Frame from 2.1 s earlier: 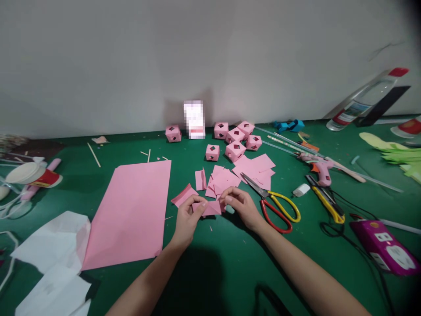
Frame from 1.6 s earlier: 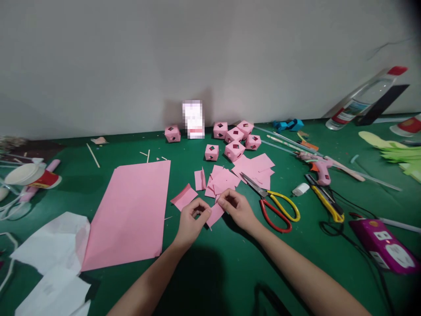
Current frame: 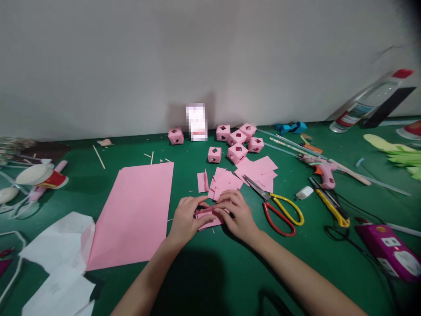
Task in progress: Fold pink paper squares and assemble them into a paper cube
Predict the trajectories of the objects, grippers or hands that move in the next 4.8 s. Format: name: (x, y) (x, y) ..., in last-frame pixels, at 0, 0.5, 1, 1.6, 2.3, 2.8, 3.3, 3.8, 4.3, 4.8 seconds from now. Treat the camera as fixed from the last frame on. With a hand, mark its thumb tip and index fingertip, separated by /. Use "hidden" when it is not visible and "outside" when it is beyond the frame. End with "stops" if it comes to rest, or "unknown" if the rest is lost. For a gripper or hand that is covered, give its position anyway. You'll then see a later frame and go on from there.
nested folded pink papers: (205, 212) (205, 210) (187, 195) stops
pink paper square: (224, 185) (220, 194) (217, 203) (206, 215) (206, 208) (208, 212) (213, 209) stops
left hand: (216, 217)/(209, 199) (208, 208)/(208, 198) (206, 209)/(201, 193) (206, 202)/(202, 195) (204, 202)/(205, 197) (207, 204)/(209, 199) (212, 213)/(215, 205) (216, 216)/(211, 206) stops
right hand: (218, 209)/(212, 209) (231, 195)/(224, 197) (224, 203)/(223, 202) (218, 217)/(207, 213) (213, 215)/(207, 212) (211, 222)/(207, 218) (213, 214)/(220, 198) (214, 214)/(214, 209) stops

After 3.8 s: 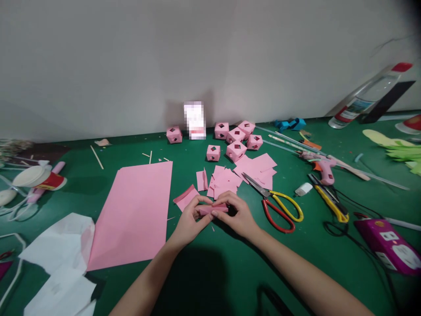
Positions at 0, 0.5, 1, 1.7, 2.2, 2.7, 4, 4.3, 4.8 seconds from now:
left hand: (216, 214)/(211, 204) (218, 214)/(213, 203) (219, 214)/(214, 204) (218, 214)/(215, 204) (217, 213)/(215, 204) (214, 208)/(207, 201) (213, 208)/(204, 203) (211, 206)/(204, 199) (211, 207)/(204, 196)
right hand: (213, 212)/(214, 207) (215, 209)/(215, 209) (214, 210)/(214, 209) (214, 210)/(214, 210) (214, 211)/(214, 210) (214, 208)/(218, 210) (222, 201)/(222, 203) (223, 200)/(222, 196) (218, 207)/(220, 210)

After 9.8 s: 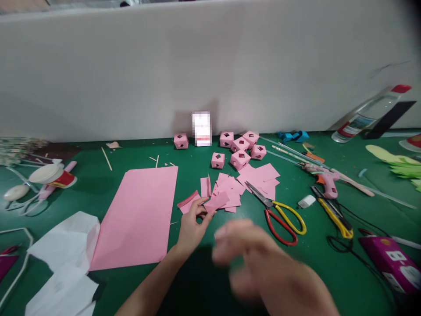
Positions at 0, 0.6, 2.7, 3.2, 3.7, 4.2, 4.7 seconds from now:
nested folded pink papers: (189, 202) (189, 202) (192, 203) (190, 203) (197, 209) (195, 210) (182, 196)
pink paper square: hidden hidden (230, 190) (230, 190) (230, 190) (226, 193) (221, 197)
left hand: (212, 212)/(208, 200) (213, 212)/(212, 206) (188, 201)/(192, 195) (185, 203)/(186, 196) (189, 207)/(191, 205) (189, 208)/(191, 206) (185, 201)/(181, 191)
right hand: (246, 315)/(228, 272) (217, 210)/(216, 211) unknown

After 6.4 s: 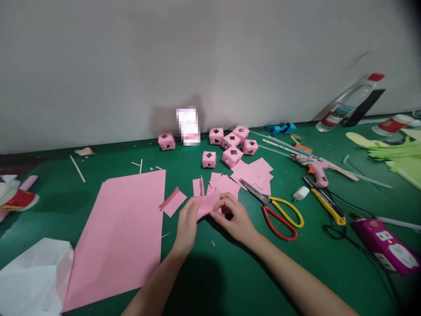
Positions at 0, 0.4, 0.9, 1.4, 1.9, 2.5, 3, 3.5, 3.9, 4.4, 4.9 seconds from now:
pink paper square: (207, 205) (211, 205) (214, 206) (215, 207) (215, 208) (216, 210) (213, 206) stops
left hand: (198, 199)/(206, 204) (216, 209)/(211, 202) (217, 210)/(207, 194) (218, 210)/(209, 195) (218, 211)/(210, 196) (219, 212)/(212, 198) (215, 210)/(205, 201) (213, 207)/(204, 199) stops
right hand: (212, 213)/(214, 213) (217, 206)/(219, 210) (218, 208)/(218, 204) (217, 208)/(217, 207) (218, 207)/(218, 209) (219, 208)/(218, 209) (215, 213)/(216, 210) (215, 210)/(217, 213) (214, 208)/(222, 216) (221, 201)/(225, 215) (223, 201)/(223, 214)

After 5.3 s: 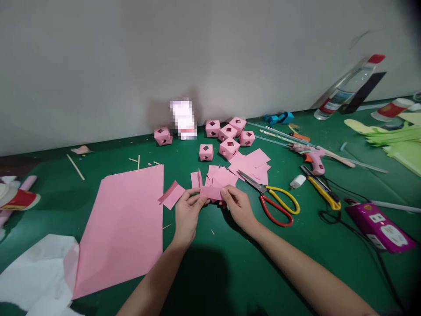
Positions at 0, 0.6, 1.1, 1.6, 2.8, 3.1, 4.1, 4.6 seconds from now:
pink paper square: (212, 193) (214, 193) (216, 194) (219, 193) (223, 190) (215, 195) (213, 192) (216, 195)
left hand: (207, 195)/(201, 190) (207, 196)/(203, 189) (214, 200)/(214, 197) (208, 197)/(207, 199) (205, 195)/(206, 197) (213, 199)/(213, 200) (213, 198)/(212, 200) (216, 201)/(214, 206)
right hand: (222, 190)/(221, 202) (215, 197)/(215, 198) (216, 196)/(216, 197) (221, 196)/(221, 199) (222, 194)/(224, 197) (216, 198)/(218, 200) (220, 196)/(222, 187) (223, 194)/(224, 195)

